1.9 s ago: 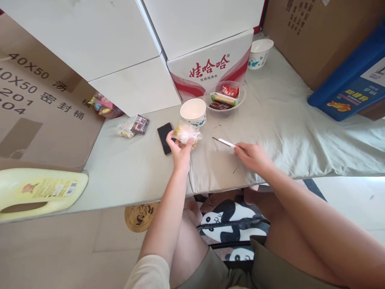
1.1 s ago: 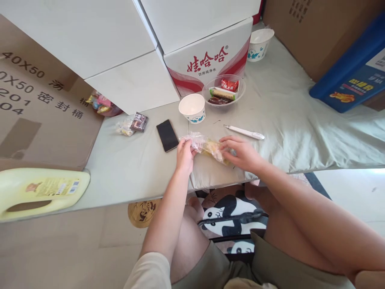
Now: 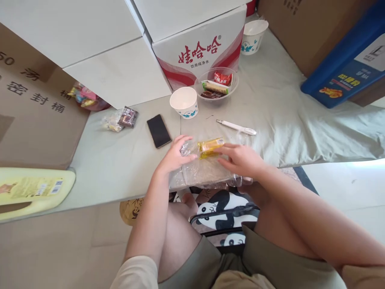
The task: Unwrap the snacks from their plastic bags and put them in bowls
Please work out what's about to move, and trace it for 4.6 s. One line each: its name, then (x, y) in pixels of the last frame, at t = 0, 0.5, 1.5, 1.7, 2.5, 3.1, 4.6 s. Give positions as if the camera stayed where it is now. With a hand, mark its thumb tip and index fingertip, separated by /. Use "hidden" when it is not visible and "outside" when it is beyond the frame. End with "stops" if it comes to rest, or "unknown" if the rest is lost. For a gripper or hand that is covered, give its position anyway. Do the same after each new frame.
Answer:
yellow cake snack packet: (211, 148) (213, 147) (205, 88) (206, 90) (211, 90) stops
clear plastic wrap: (208, 165) (202, 157) (212, 154) (214, 155) (204, 158) (206, 157) (204, 150)
left hand: (195, 153)/(191, 141) (192, 136)/(191, 140) stops
right hand: (220, 159)/(214, 155) (219, 153)/(208, 137) (204, 80)/(213, 92) (207, 84)/(213, 91) (216, 161)/(211, 143) (223, 152)/(221, 150) (202, 144)/(208, 144)

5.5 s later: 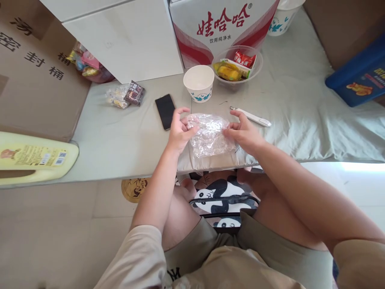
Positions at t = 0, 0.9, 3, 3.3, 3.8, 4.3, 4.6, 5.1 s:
white utility knife: (253, 117) (253, 117) (253, 117) (253, 117) (253, 117) (247, 113) (215, 118) (242, 113)
clear plastic wrap: (210, 138) (212, 127) (198, 83) stops
dark brown snack packet: (135, 93) (135, 93) hidden (134, 85) (215, 121) (200, 116) (202, 117) (206, 122)
clear plastic wrap: (133, 93) (133, 93) hidden (137, 90) (214, 123) (203, 117) (204, 115) (209, 121)
right hand: (223, 126)/(227, 108) (224, 128)/(232, 118) (195, 138)/(194, 140) (191, 140)/(190, 144) (220, 122)/(222, 114) (251, 116)/(247, 113) (223, 122)/(218, 125) (245, 118)/(243, 111)

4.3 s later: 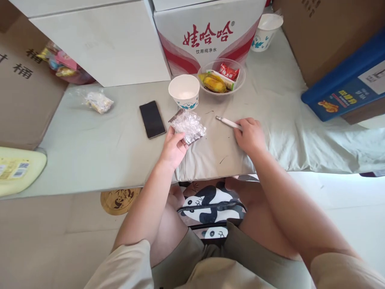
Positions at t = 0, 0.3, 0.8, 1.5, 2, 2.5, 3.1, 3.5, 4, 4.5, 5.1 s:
white utility knife: (233, 124) (202, 130) (229, 125) (232, 128) stops
dark brown snack packet: (186, 127) (187, 127) (191, 134) (197, 139) (197, 144) (197, 141) (194, 157) (193, 146) (190, 143) (206, 139) (206, 65)
clear plastic wrap: (190, 127) (187, 125) (193, 132) (197, 137) (189, 140) (195, 142) (193, 158) (193, 166) (194, 169) (192, 165) (193, 157)
left hand: (189, 133)/(182, 123) (192, 133)/(181, 123) (193, 138)/(185, 121) (195, 136)/(195, 137) (170, 131)/(167, 132) (179, 143)/(181, 138) (177, 151)/(179, 153) (181, 178)/(182, 171) (182, 148)/(177, 151) (164, 142)/(163, 142) (166, 134)/(166, 136)
right hand: (236, 128)/(233, 125) (208, 135)/(204, 137) (231, 130)/(229, 123) (209, 144)/(205, 136) (214, 137)/(208, 139) (219, 140)/(216, 128) (225, 155)/(217, 152) (220, 174)/(215, 172) (199, 150)/(191, 132) (203, 142)/(201, 133) (203, 77)/(202, 65)

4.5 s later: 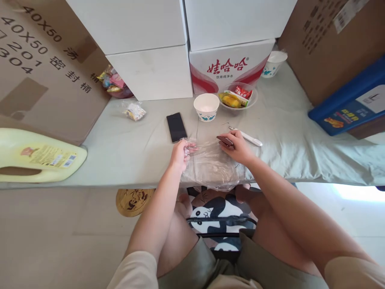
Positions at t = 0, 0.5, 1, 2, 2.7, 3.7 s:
dark brown snack packet: (226, 141) (227, 85) (227, 78) (232, 100) stops
clear plastic wrap: (212, 163) (215, 156) (220, 153) (210, 160) (218, 162) (217, 159)
left hand: (190, 142)/(188, 142) (192, 136)/(191, 138) (199, 135)/(195, 137) (195, 136)/(194, 136) (210, 163)/(213, 156) (190, 140)/(185, 136)
right hand: (221, 145)/(219, 138) (223, 94)/(223, 85) (223, 91)/(227, 83) (224, 148)/(219, 140) (231, 160)/(222, 148) (244, 155)/(242, 141)

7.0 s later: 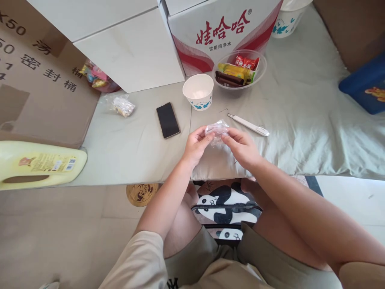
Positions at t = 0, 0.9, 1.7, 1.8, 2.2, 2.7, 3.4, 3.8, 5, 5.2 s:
clear plastic wrap: (217, 132) hidden (199, 96) stops
yellow snack packet with dark stripe: (123, 106) (123, 106) (127, 110) (127, 110) (126, 111) (126, 114) (210, 138) (207, 142) (203, 130) (210, 136)
clear plastic wrap: (120, 104) (120, 104) (124, 107) (123, 107) (123, 108) (125, 113) (211, 134) (208, 137) (203, 124) (212, 130)
left hand: (216, 131)/(214, 129) (216, 84)/(214, 83) (127, 107)/(118, 101) (126, 108)/(109, 97) (127, 106)/(121, 108) (128, 119)/(127, 114) (207, 138)/(203, 125) (206, 142)/(203, 125) (201, 129)/(190, 122) (209, 133)/(199, 121)
right hand: (220, 136)/(216, 134) (218, 131)/(214, 133) (195, 146)/(194, 150) (196, 146)/(194, 150) (196, 148)/(194, 151) (196, 148)/(194, 150) (212, 136)/(218, 127) (214, 130)/(217, 121) (244, 130)/(243, 123) (233, 138)/(230, 115)

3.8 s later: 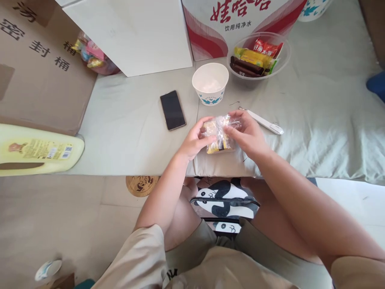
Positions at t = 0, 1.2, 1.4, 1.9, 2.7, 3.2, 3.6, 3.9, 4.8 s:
white utility knife: (263, 121) (255, 119) (262, 116) stops
yellow snack packet with dark stripe: (217, 136) (213, 124) (220, 131) (222, 134) (223, 142) (220, 149) (242, 140) (304, 56) (256, 40)
clear plastic wrap: (219, 132) (214, 117) (223, 124) (216, 131) (213, 133) (219, 150) (208, 148) (215, 147) (219, 149)
left hand: (217, 137)/(213, 118) (212, 122)/(199, 114) (220, 127)/(209, 114) (189, 116)/(189, 121) (190, 115)/(186, 123) (199, 110)/(199, 121) (179, 107)/(177, 119) (187, 113)/(181, 121) (201, 120)/(191, 109)
right hand: (227, 124)/(229, 115) (258, 126)/(255, 118) (246, 134)/(245, 109) (255, 131)/(247, 127) (241, 155)/(238, 157) (221, 155)/(212, 138) (228, 145)/(228, 128) (276, 63)/(278, 66) (236, 132)/(230, 124)

